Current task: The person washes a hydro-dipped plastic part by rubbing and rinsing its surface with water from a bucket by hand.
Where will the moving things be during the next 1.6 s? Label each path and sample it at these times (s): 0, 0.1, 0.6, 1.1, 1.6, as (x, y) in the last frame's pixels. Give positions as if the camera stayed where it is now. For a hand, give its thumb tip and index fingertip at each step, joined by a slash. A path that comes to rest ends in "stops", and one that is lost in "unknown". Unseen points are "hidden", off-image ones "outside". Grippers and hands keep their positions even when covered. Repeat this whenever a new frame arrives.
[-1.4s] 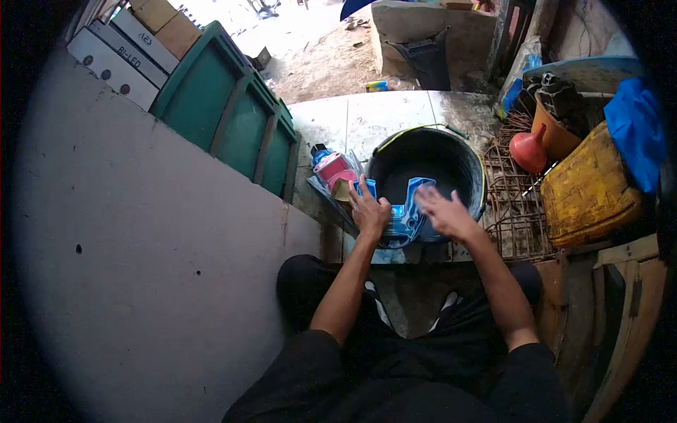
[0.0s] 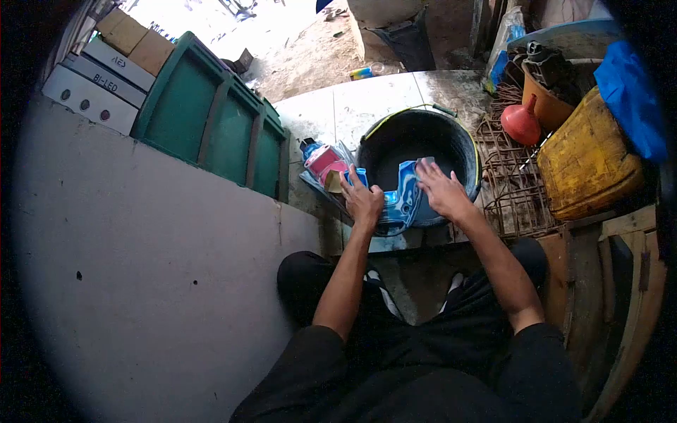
right hand: (420, 186)/(417, 166) (411, 201)/(405, 181) (414, 196)/(412, 176) (419, 190)/(417, 166) (420, 187)/(422, 166)

